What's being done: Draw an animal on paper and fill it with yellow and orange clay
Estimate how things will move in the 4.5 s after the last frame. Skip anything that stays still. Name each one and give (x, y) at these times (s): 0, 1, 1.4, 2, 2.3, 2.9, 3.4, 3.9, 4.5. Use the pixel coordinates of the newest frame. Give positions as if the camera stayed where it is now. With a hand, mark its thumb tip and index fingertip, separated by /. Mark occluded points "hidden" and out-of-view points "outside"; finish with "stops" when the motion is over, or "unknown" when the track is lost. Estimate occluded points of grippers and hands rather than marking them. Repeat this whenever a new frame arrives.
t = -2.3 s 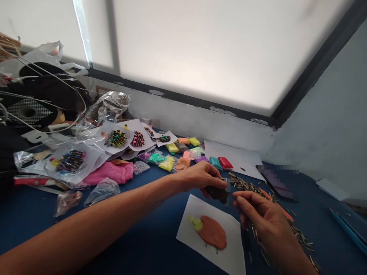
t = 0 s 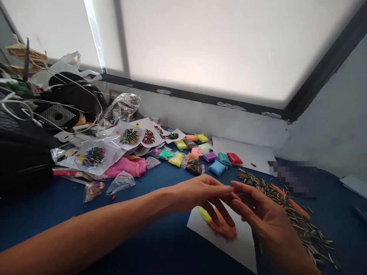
tiny piece of black clay: (232, 190) (232, 201) hidden hidden hidden (223, 203) (210, 207) (204, 201) hidden
left hand: (241, 192)/(247, 216) (237, 204)/(232, 206) (230, 201)/(228, 202) (221, 186)/(221, 188) (216, 183)/(211, 187) (216, 185)/(206, 188) (207, 188)/(204, 191) (205, 189)/(202, 193) (204, 190)/(202, 192)
right hand: (232, 198)/(228, 185) (232, 205)/(227, 203) (253, 194)/(250, 188) (231, 203)/(232, 206) (222, 205)/(223, 219) (226, 206)/(220, 204) (212, 211)/(211, 216) (205, 204)/(201, 208) (200, 200)/(198, 206)

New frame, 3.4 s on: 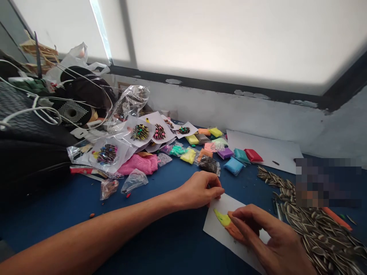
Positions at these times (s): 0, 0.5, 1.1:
tiny piece of black clay: (229, 214) (222, 207) hidden
right hand: (233, 220)/(231, 224) (223, 210)/(219, 214) (217, 205)/(214, 210)

